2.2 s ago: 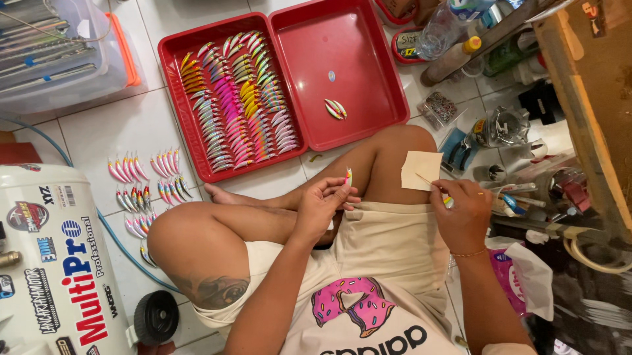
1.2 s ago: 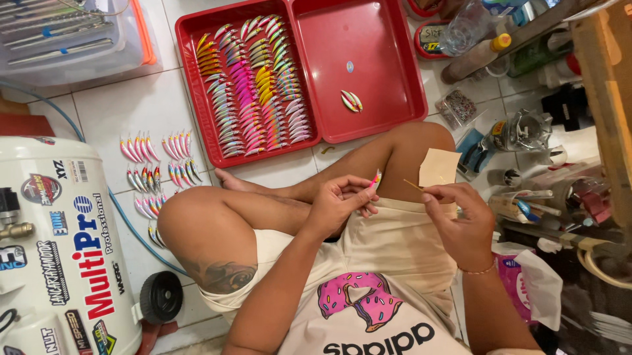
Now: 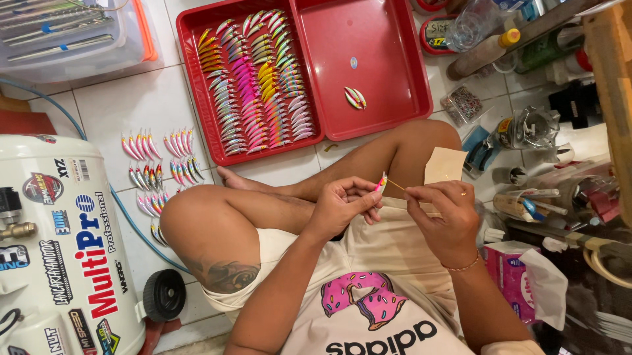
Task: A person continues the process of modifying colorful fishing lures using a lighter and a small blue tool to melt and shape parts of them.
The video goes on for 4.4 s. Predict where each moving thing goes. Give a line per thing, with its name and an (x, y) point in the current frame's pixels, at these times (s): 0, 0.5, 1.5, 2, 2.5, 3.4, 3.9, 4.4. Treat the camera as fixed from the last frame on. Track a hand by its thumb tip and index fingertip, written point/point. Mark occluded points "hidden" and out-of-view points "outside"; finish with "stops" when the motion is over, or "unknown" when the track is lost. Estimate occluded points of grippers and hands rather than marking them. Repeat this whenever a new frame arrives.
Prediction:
thin wooden toothpick: (397, 184) (449, 170) (453, 174) (455, 172) (411, 189) (404, 193) stops
left hand: (378, 196)/(378, 190) (376, 192)/(374, 179) (365, 175)/(368, 172) (367, 176)/(369, 174) (372, 185)/(374, 181) stops
right hand: (411, 193)/(409, 191) (459, 179)/(461, 177) (464, 182)/(463, 180) (467, 181)/(467, 179) (425, 196)/(425, 193) (420, 197)/(416, 195) stops

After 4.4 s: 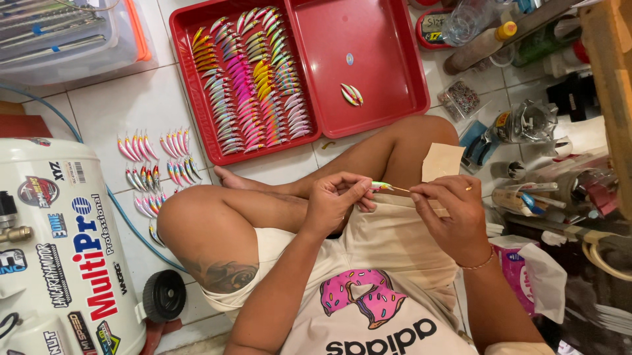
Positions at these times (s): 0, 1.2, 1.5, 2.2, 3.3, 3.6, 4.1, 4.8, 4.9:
thin wooden toothpick: (401, 189) (350, 103) (331, 103) (319, 106) (344, 100) (375, 105) (463, 170) (448, 171) (448, 172)
small pink, white and green fishing lure: (379, 184) (324, 138) (217, 38) (207, 30) stops
small pink, white and green fishing lure: (349, 98) (349, 98) (349, 98) (349, 98) (346, 105) (349, 110) (359, 152) (381, 171) (382, 171)
left hand: (368, 182)/(370, 179) (312, 144)/(318, 141) (214, 44)/(211, 44) (201, 32)/(202, 32) (359, 118)/(347, 108) (347, 114)/(346, 106) (358, 162)/(361, 158) (381, 178)/(381, 172) (382, 178)/(381, 173)
right hand: (416, 192)/(412, 190) (358, 114)/(355, 110) (339, 111)/(337, 109) (326, 110)/(323, 111) (348, 106)/(346, 100) (381, 121)/(383, 109) (474, 178)/(477, 174) (459, 179)/(460, 178) (459, 179)/(460, 178)

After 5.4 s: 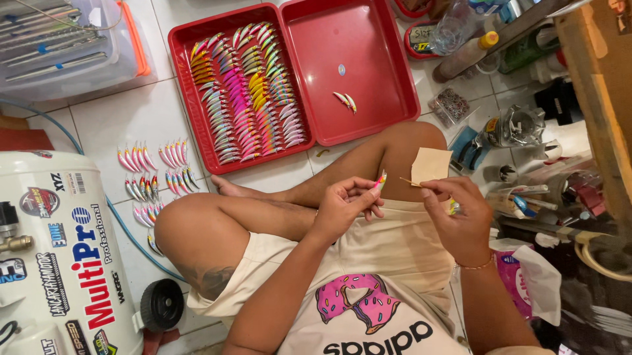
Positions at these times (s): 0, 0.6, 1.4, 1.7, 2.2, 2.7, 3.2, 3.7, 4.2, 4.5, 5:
thin wooden toothpick: (410, 181) (396, 184) (398, 181) (437, 172) (434, 176) (434, 176) (403, 190) (401, 190) (403, 191) (431, 172) (362, 156)
small pink, white and green fishing lure: (380, 181) (380, 184) (380, 184) (375, 180) (374, 176) (376, 182) (380, 186) (381, 187) (381, 186) (378, 177) (321, 143)
left hand: (377, 192)/(379, 186) (377, 194)/(378, 188) (378, 195)/(379, 188) (377, 193)/(375, 181) (362, 176)/(366, 174) (367, 179)/(368, 175) (372, 183)/(373, 179) (372, 184)/(374, 181) (372, 184)/(374, 180) (373, 185)/(369, 175) (311, 150)/(312, 143)
right hand: (424, 189)/(424, 183) (409, 190)/(408, 187) (412, 190)/(412, 186) (449, 178)/(449, 176) (446, 183)/(445, 180) (445, 183)/(445, 180) (417, 198)/(417, 192) (415, 196)/(412, 193) (419, 197)/(415, 196) (434, 186)/(437, 177) (365, 163)/(365, 157)

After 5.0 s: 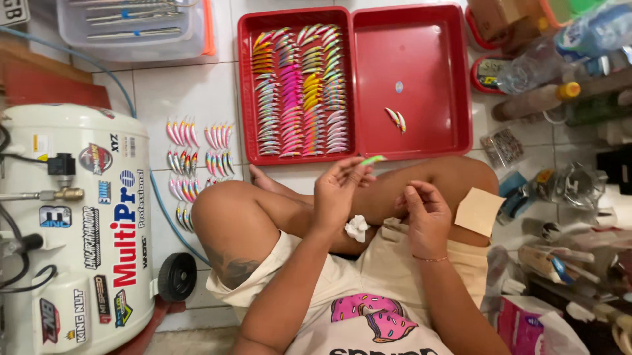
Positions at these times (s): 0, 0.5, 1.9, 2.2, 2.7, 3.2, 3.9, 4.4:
thin wooden toothpick: (407, 181) (382, 173) (376, 165) (379, 165) (402, 185) (497, 225) (488, 221) (487, 220)
small pink, white and green fishing lure: (371, 161) (273, 76) (282, 33) stops
small pink, white and green fishing lure: (393, 117) (393, 117) (393, 117) (396, 121) (370, 141) (403, 186) (411, 192) (413, 193)
left hand: (361, 166)/(362, 158) (272, 86)/(270, 83) (389, 88)/(383, 84) (390, 115)/(390, 117) (364, 146)/(368, 142) (401, 196)/(398, 185) (408, 200)/(406, 191) (410, 201)/(408, 193)
right hand: (410, 189)/(411, 183) (386, 181)/(385, 177) (380, 171)/(379, 170) (382, 172)/(381, 170) (402, 193)/(405, 185) (504, 237)/(508, 235) (493, 233)/(496, 230) (493, 231)/(495, 228)

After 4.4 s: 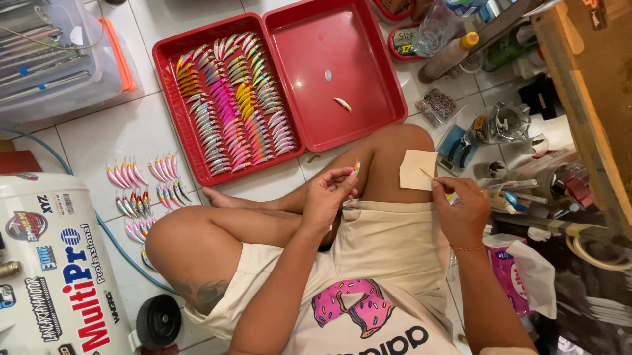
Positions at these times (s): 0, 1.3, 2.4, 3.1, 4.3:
thin wooden toothpick: (428, 175) (423, 178) (424, 176) (397, 194) (401, 195)
small pink, white and green fishing lure: (355, 170) (363, 173) (364, 175) (368, 189) (367, 190)
left hand: (355, 177)/(353, 170) (362, 181)/(358, 173) (364, 183)/(359, 176) (368, 191)/(371, 182) (366, 192)/(369, 184)
right hand: (435, 183)/(436, 180) (432, 188)/(432, 185) (432, 188)/(434, 184) (410, 200)/(412, 197) (413, 200)/(414, 199)

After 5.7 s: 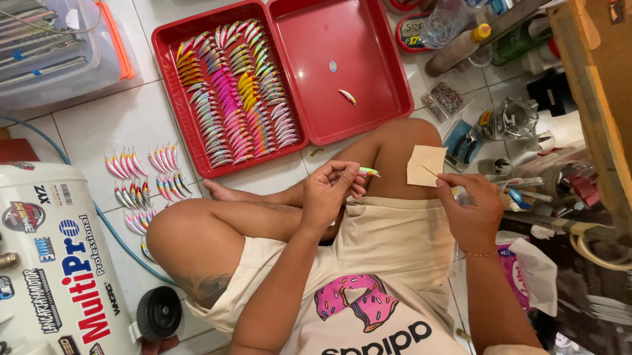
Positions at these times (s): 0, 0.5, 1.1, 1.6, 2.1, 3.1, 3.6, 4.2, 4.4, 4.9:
thin wooden toothpick: (431, 172) (428, 172) (431, 175) (398, 188) (394, 186) (342, 167) (324, 160) (318, 161) stops
small pink, white and green fishing lure: (366, 171) (367, 171) (368, 173) (373, 180) (374, 182) (308, 129) (208, 55) (234, 39) (232, 39) (218, 30)
left hand: (355, 165)/(358, 165) (357, 166)/(359, 166) (358, 168)/(360, 168) (362, 173)/(364, 174) (364, 175)/(365, 175) (297, 139)/(303, 136) (206, 64)/(210, 64) (233, 46)/(230, 47) (231, 45)/(229, 47) (229, 39)/(229, 39)
right hand: (439, 181)/(441, 177) (442, 180)/(439, 179) (444, 183)/(441, 181) (410, 194)/(411, 190) (408, 189)/(407, 190) (373, 168)/(372, 163) (331, 168)/(330, 165) (326, 167)/(325, 165) stops

